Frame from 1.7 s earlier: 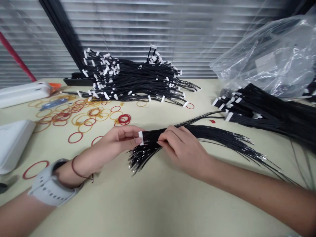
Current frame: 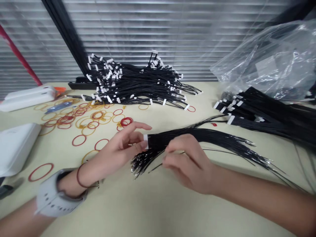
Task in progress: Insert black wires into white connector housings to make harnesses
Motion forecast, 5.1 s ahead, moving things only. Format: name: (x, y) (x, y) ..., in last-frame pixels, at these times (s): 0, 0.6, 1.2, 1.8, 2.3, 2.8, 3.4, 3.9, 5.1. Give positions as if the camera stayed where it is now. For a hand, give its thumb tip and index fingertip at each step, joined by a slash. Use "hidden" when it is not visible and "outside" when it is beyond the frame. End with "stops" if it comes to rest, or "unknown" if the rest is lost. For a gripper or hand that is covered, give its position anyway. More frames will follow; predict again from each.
white connector housing with attached black wires: (146, 141) (147, 141) (142, 145) (143, 145) (138, 144) (141, 147) (142, 149) (143, 151) (145, 153)
left hand: (147, 143)/(153, 134) (143, 143)/(150, 142) (144, 142)/(152, 137) (148, 149)/(152, 140) (142, 147)/(143, 140) (145, 151)/(148, 143) (145, 153)/(148, 143) (148, 154)/(151, 146) (151, 156)/(153, 148)
right hand: (168, 157)/(164, 161) (164, 156)/(159, 158) (163, 149)/(162, 154) (170, 145)/(161, 150) (166, 149)/(164, 155) (169, 144)/(170, 150) (170, 146)/(171, 152) (170, 147)/(171, 153) (169, 151)/(170, 156)

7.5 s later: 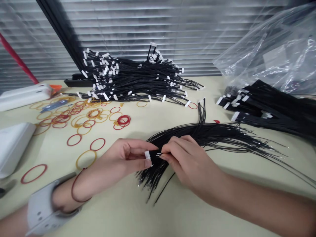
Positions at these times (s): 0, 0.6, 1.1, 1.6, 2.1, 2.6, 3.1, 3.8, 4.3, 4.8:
white connector housing with attached black wires: (148, 157) (150, 162) (150, 164) (148, 155) (145, 151) (147, 157) (148, 159) (149, 161) (152, 166) (147, 155)
left hand: (154, 162)/(160, 150) (155, 166)/(163, 155) (155, 170)/(164, 158) (154, 160)/(160, 147) (151, 156)/(156, 143) (153, 162)/(159, 149) (154, 164)/(161, 152) (156, 167)/(163, 152) (157, 174)/(165, 152) (152, 160)/(156, 134)
right hand: (165, 152)/(164, 158) (167, 156)/(163, 164) (169, 159)/(166, 170) (167, 153)/(162, 157) (170, 153)/(163, 158) (169, 158)/(161, 159) (165, 157)/(161, 162) (164, 162)/(163, 169) (166, 162)/(160, 172) (166, 157)/(165, 158)

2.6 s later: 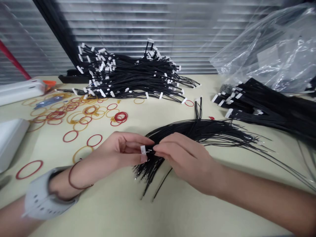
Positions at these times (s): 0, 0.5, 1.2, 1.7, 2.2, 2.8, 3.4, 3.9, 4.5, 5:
white connector housing with attached black wires: (143, 151) (144, 153) (145, 155) (148, 160) (144, 149) (140, 145) (143, 149) (144, 152) (143, 142) (142, 144)
left hand: (149, 156)/(155, 144) (150, 158)/(157, 146) (152, 160)/(159, 147) (153, 167)/(161, 147) (148, 154)/(152, 130) (146, 149)/(150, 127) (149, 154)/(153, 132) (150, 157)/(157, 139) (148, 148)/(154, 135) (146, 147)/(151, 141)
right hand: (164, 152)/(156, 153) (160, 151)/(157, 156) (159, 155)/(158, 162) (161, 156)/(156, 165) (162, 151)/(161, 152) (160, 165)/(156, 169) (165, 150)/(158, 152) (164, 154)/(160, 159) (166, 173)/(159, 176) (171, 162)/(166, 167)

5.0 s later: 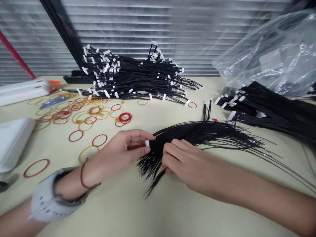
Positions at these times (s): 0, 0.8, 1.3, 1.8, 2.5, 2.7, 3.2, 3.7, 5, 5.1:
black wire with metal terminal: (207, 148) (214, 143) (218, 143) (219, 143) (219, 144) (218, 144) (218, 144) (220, 154) (220, 152) (225, 151)
left hand: (152, 147)/(156, 141) (148, 138)/(149, 139) (148, 139)/(150, 138) (148, 141)/(150, 138) (149, 142)/(151, 141) (148, 141)/(150, 140) (149, 142)/(150, 139) (152, 147)/(155, 142) (155, 146)/(158, 143) (154, 144)/(157, 141)
right hand: (176, 163)/(172, 168) (169, 146)/(168, 151) (172, 141)/(174, 147) (171, 141)/(174, 148) (170, 148)/(176, 156) (170, 148)/(176, 157) (169, 147)/(177, 157) (169, 145)/(174, 153) (171, 146)/(171, 152) (175, 143)/(175, 148)

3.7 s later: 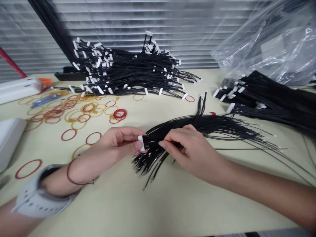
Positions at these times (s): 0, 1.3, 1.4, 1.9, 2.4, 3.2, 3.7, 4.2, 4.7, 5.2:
white connector housing with attached black wires: (141, 143) (144, 143) (144, 141) (142, 139) (142, 139) (142, 140) (142, 141) (143, 142) (143, 144) (147, 147)
black wire with metal terminal: (216, 148) (216, 147) (220, 145) (216, 141) (216, 142) (216, 142) (217, 142) (217, 142) (217, 143) (218, 140)
left hand: (146, 143)/(149, 138) (149, 143)/(151, 139) (148, 141)/(151, 137) (146, 139)/(149, 135) (147, 140)/(149, 135) (147, 141)/(150, 136) (147, 140)/(151, 137) (147, 142)/(150, 139) (148, 145)/(151, 140) (152, 147)/(155, 141)
right hand: (163, 141)/(169, 149) (164, 142)/(165, 148) (169, 139)/(169, 144) (165, 141)/(162, 142) (161, 157)/(153, 129) (165, 141)/(165, 146) (168, 139)/(165, 145) (170, 145)/(164, 151) (170, 149)/(159, 151) (166, 150)/(162, 154)

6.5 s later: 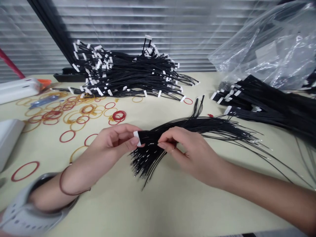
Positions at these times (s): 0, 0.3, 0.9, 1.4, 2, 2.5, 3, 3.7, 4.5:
white connector housing with attached black wires: (137, 138) (142, 144) (145, 148) (146, 150) (147, 153) (137, 139) (138, 142) (137, 139) (139, 142)
black wire with metal terminal: (209, 137) (211, 140) (210, 142) (212, 143) (211, 143) hidden hidden hidden hidden
black wire with metal terminal: hidden (207, 138) (205, 140) (206, 142) (205, 143) (212, 141) (202, 139) (217, 136) (214, 140)
left hand: (142, 139)/(144, 138) (148, 146)/(150, 140) (150, 149)/(153, 143) (152, 152)/(154, 144) (152, 157)/(161, 155) (141, 140)/(146, 137) (142, 142)/(145, 137) (142, 139)/(145, 135) (143, 144)/(147, 139)
right hand: (165, 144)/(162, 146) (162, 145)/(161, 149) (164, 150)/(163, 156) (168, 150)/(163, 158) (162, 154)/(159, 162) (171, 148)/(154, 136) (172, 156)/(171, 150) (166, 139)/(162, 139) (165, 146)/(160, 151)

